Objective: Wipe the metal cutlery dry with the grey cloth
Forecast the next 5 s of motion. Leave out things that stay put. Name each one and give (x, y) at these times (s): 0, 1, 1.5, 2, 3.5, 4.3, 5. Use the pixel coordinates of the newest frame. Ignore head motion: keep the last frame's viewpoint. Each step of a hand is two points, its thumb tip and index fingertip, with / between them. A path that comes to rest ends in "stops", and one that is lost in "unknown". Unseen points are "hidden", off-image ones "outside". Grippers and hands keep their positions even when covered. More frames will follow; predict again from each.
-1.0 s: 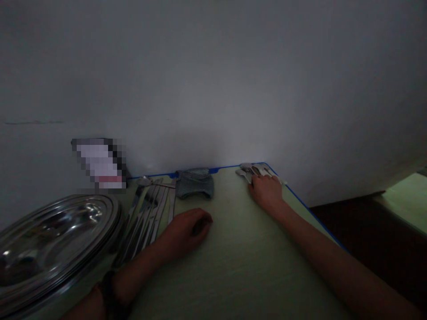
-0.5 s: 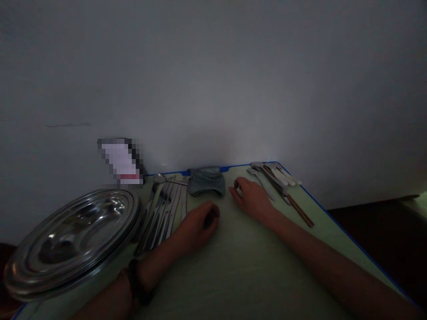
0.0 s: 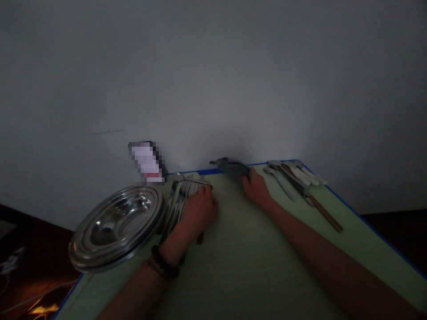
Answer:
grey cloth: (233, 168) (240, 168) (241, 167) (242, 167) (238, 161) (240, 167) (239, 167)
small metal spoon: (191, 180) (186, 176) (187, 173) hidden (220, 181) (220, 182) (223, 183)
left hand: (214, 198)/(212, 189) (210, 185)/(207, 179) (206, 182)/(202, 177) (201, 177)/(200, 179) (215, 193)/(216, 186) (218, 192)/(219, 187) (223, 197)/(225, 193)
right hand: (245, 175)/(243, 173) (246, 174)/(246, 176) (247, 173)/(247, 176) (248, 172)/(248, 175) (247, 170)/(244, 167) stops

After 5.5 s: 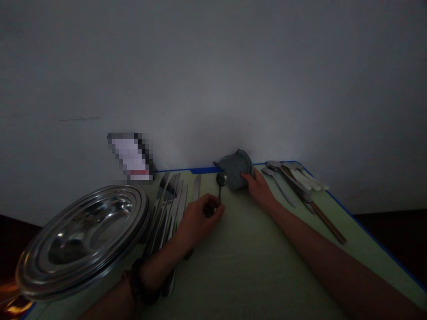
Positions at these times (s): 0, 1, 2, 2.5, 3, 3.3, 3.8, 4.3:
grey cloth: (236, 169) (248, 166) (256, 165) (251, 173) (249, 176) (242, 179) stops
small metal spoon: (220, 190) (223, 185) (232, 187) (226, 181) (228, 184) (227, 196) stops
left hand: (222, 206)/(221, 205) (214, 198)/(221, 194) (220, 207)/(230, 204) (215, 201)/(224, 194) (219, 207)/(229, 202) (225, 214)/(233, 214) stops
right hand: (245, 171)/(241, 167) (247, 169)/(245, 168) (251, 172)/(245, 165) (254, 172)/(250, 168) (257, 167)/(247, 166) (244, 171)/(240, 168) (248, 172)/(240, 172) (249, 167)/(243, 164)

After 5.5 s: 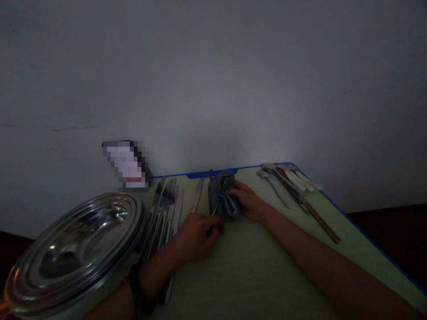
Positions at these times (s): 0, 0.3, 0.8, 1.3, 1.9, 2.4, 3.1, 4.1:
left hand: (215, 229)/(222, 233) (216, 229)/(223, 233) (216, 227)/(220, 227) (215, 222)/(215, 219) (216, 224)/(223, 206) (216, 221)/(227, 205) (220, 219)/(220, 217) (221, 220)/(221, 218)

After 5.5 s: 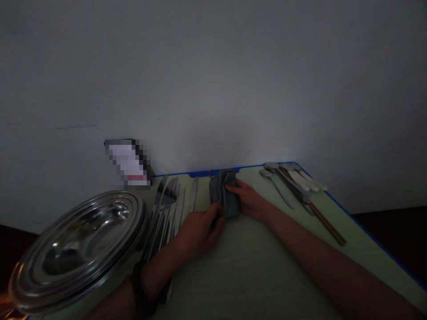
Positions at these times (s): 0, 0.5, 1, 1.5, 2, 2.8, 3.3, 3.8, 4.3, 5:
small metal spoon: hidden hidden hidden hidden hidden (214, 211) (217, 214) (215, 210) (227, 216) (223, 214)
left hand: (222, 219)/(223, 217) (219, 220)/(223, 217) (219, 220)/(223, 217) (219, 221)/(224, 217) (220, 221)/(223, 211) (218, 219)/(219, 194) (221, 219)/(226, 215) (220, 218)/(221, 199) (220, 220)/(219, 214) (224, 225)/(219, 224)
right hand: (224, 186)/(223, 180) (224, 186)/(223, 180) (223, 186)/(222, 180) (223, 186)/(223, 180) (227, 179)/(223, 178) (225, 183)/(223, 178) (233, 176)/(227, 179) (229, 183)/(228, 180) (235, 181)/(230, 180) (234, 186)/(233, 181)

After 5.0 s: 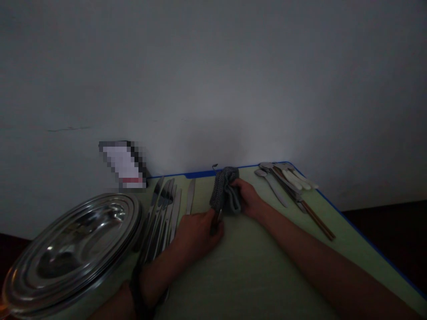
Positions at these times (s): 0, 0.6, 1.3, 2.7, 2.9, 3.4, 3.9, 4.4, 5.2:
small metal spoon: (220, 214) (214, 206) (211, 211) stops
left hand: (220, 225)/(215, 224) (216, 214)/(212, 225) (217, 215)/(213, 226) (218, 218)/(215, 225) stops
right hand: (230, 186)/(229, 181) (228, 188)/(226, 181) (224, 180)/(222, 177) (227, 176)/(224, 176) (224, 179)/(222, 177) (225, 188)/(222, 181) stops

